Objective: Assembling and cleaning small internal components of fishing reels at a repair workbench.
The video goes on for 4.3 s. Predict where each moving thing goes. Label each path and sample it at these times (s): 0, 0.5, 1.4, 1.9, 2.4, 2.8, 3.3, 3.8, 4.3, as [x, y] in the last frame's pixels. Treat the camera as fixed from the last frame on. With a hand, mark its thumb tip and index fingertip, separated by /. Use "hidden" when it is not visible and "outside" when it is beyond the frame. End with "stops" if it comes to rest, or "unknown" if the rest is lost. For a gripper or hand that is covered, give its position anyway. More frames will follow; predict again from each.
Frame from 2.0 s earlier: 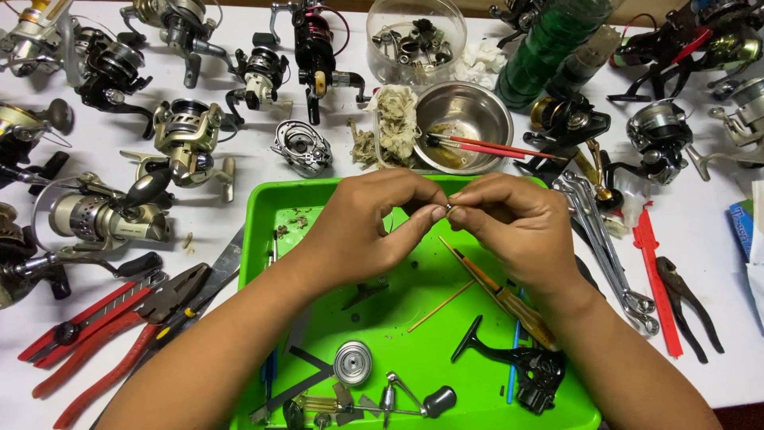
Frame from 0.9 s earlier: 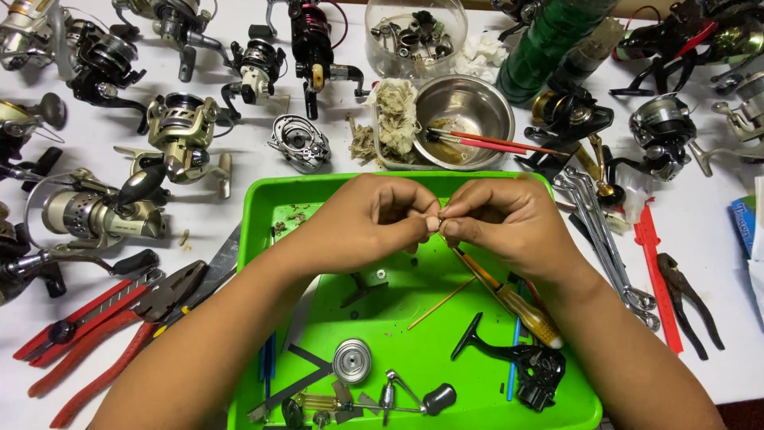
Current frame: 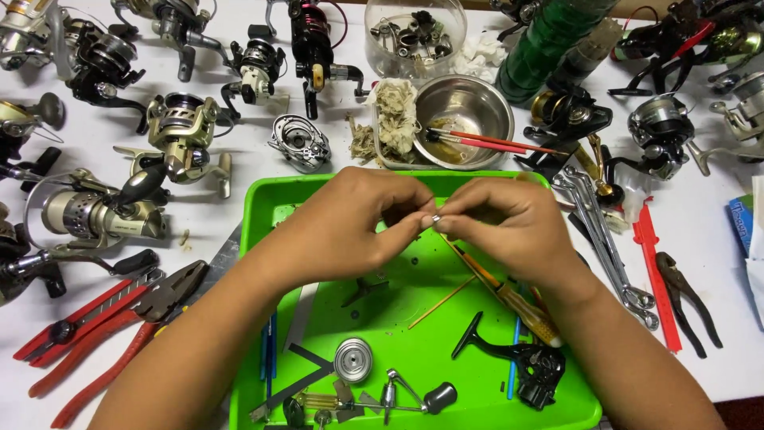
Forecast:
small silver metal reel roller part: [436, 220] [454, 209] [493, 174] [461, 154] [452, 162] [449, 162] [441, 159] stops
left hand: [424, 220]/[432, 221] [450, 212]/[448, 223] [485, 177]/[485, 173] [445, 161]/[448, 164] [444, 168]/[444, 168] [443, 162]/[455, 152] [429, 158]/[444, 151] [435, 167]/[442, 156] [434, 171]/[442, 171]
right hand: [439, 224]/[440, 214] [452, 216]/[461, 209] [498, 182]/[493, 182] [473, 157]/[478, 158] [457, 171]/[460, 167] [452, 166]/[458, 160] [462, 164]/[467, 161] [448, 163]/[452, 149] [449, 172]/[448, 159]

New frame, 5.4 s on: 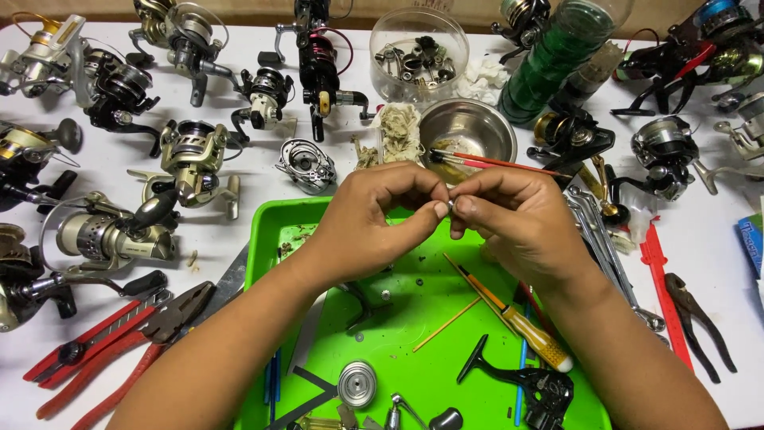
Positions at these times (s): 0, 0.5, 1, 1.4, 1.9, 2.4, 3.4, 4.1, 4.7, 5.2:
left hand: [442, 204]/[449, 200] [440, 206]/[446, 207] [447, 211]/[453, 207] [446, 213]/[453, 212] [450, 219]/[452, 218] [445, 217]/[449, 219] [429, 211]/[438, 217] [440, 212]/[449, 212] [435, 210]/[444, 217] [434, 203]/[443, 211]
right hand: [457, 206]/[456, 193] [448, 209]/[445, 197] [452, 211]/[450, 196] [450, 217]/[454, 201] [452, 222]/[456, 208] [448, 221]/[454, 209] [444, 212]/[445, 206] [448, 210]/[448, 202] [446, 217]/[447, 206] [452, 215]/[452, 207]

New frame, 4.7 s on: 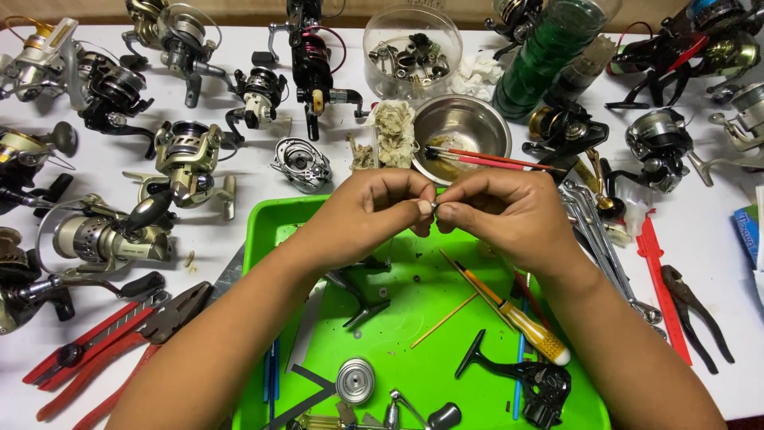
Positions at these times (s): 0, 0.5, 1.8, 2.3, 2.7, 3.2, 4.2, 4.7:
small silver metal reel roller part: [433, 207] [434, 203] [438, 204] [437, 202] [441, 201] [440, 196] [434, 193] [434, 181]
left hand: [428, 206]/[437, 212] [427, 199]/[437, 207] [434, 206]/[444, 208] [430, 203]/[442, 207] [436, 200]/[447, 200] [434, 197]/[443, 197] [430, 195]/[437, 199] [421, 187]/[432, 194]
right hand: [439, 212]/[441, 202] [445, 210]/[446, 202] [441, 211]/[441, 194] [437, 208]/[440, 197] [439, 204]/[439, 193] [442, 199]/[442, 186] [440, 198]/[442, 183] [446, 190]/[443, 176]

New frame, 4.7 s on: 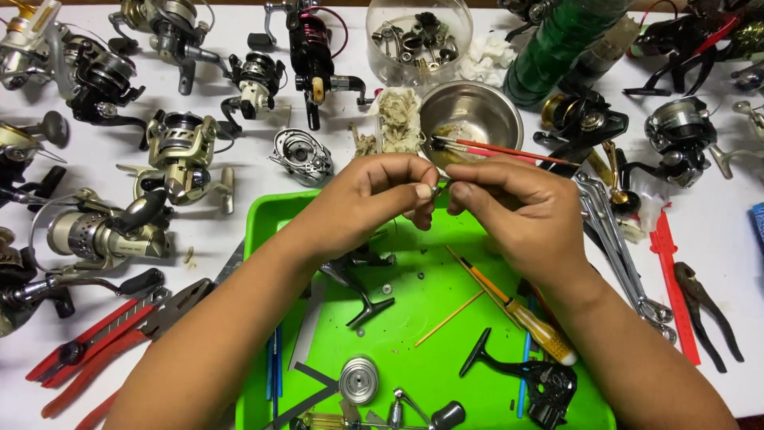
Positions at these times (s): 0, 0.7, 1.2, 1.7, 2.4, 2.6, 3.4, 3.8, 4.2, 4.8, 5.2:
small silver metal reel roller part: [442, 183] [450, 190] [455, 194] [465, 199] [451, 191] [451, 192] [451, 188] [461, 179] [454, 186] [458, 185] [462, 184]
left hand: [427, 189]/[439, 196] [440, 199]/[443, 186] [451, 205]/[451, 184] [442, 198]/[457, 169] [440, 197]/[448, 181] [439, 195]/[448, 179] [440, 196]/[448, 161] [439, 191]/[455, 158] [448, 205]/[457, 169] [448, 195]/[453, 186] [451, 199]/[454, 185]
right hand: [454, 192]/[451, 177] [455, 199]/[456, 183] [453, 205]/[461, 189] [470, 206]/[477, 199] [453, 199]/[463, 183] [456, 193]/[465, 179] [453, 195]/[456, 179] [464, 183]/[468, 170] [461, 190]/[464, 179] [460, 191]/[467, 178] [462, 190]/[472, 178]

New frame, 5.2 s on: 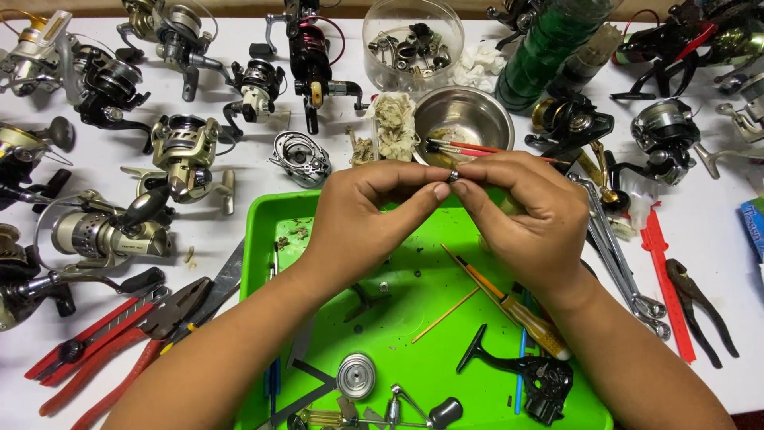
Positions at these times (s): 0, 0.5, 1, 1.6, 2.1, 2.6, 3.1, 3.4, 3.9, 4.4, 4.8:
small silver metal reel roller part: [454, 176] [451, 181] [452, 182] [450, 183] [453, 184] [455, 188] [455, 190] [460, 192] [454, 186] stops
left hand: [444, 189]/[447, 176] [438, 195]/[443, 183] [439, 197]/[446, 186] [440, 197]/[446, 188] [444, 200]/[448, 188] [446, 204]/[446, 196] [444, 204]/[447, 197] [449, 206]/[450, 197] [444, 204]/[445, 196] [444, 200]/[446, 192] [440, 198]/[443, 188]
right hand: [454, 181]/[463, 170] [454, 184]/[459, 175] [456, 186]/[457, 176] [451, 189]/[456, 180] [455, 189]/[460, 179] [458, 199]/[454, 187] [460, 197]/[464, 186] [463, 198]/[455, 195] [461, 194]/[453, 192] [460, 194]/[457, 184] [459, 193]/[451, 184]

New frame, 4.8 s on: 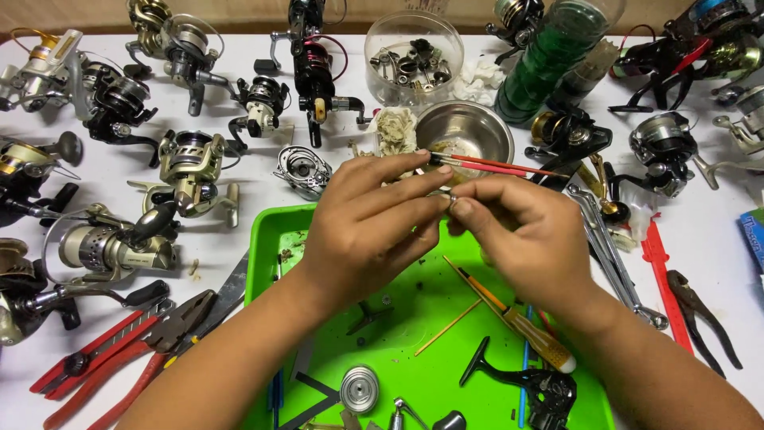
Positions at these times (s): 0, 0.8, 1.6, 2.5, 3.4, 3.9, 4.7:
small silver metal reel roller part: [452, 201] [443, 192] [440, 191] [448, 200] stops
left hand: [441, 214]/[444, 204] [432, 208]/[438, 198] [434, 199]/[439, 198] [439, 203]/[447, 199] [439, 209]/[446, 196] [439, 213]/[444, 207] [440, 202]/[435, 206]
right hand: [459, 207]/[451, 198] [446, 198]/[445, 189] [452, 198]/[449, 185] [451, 203]/[458, 196] [455, 202]/[456, 192] stops

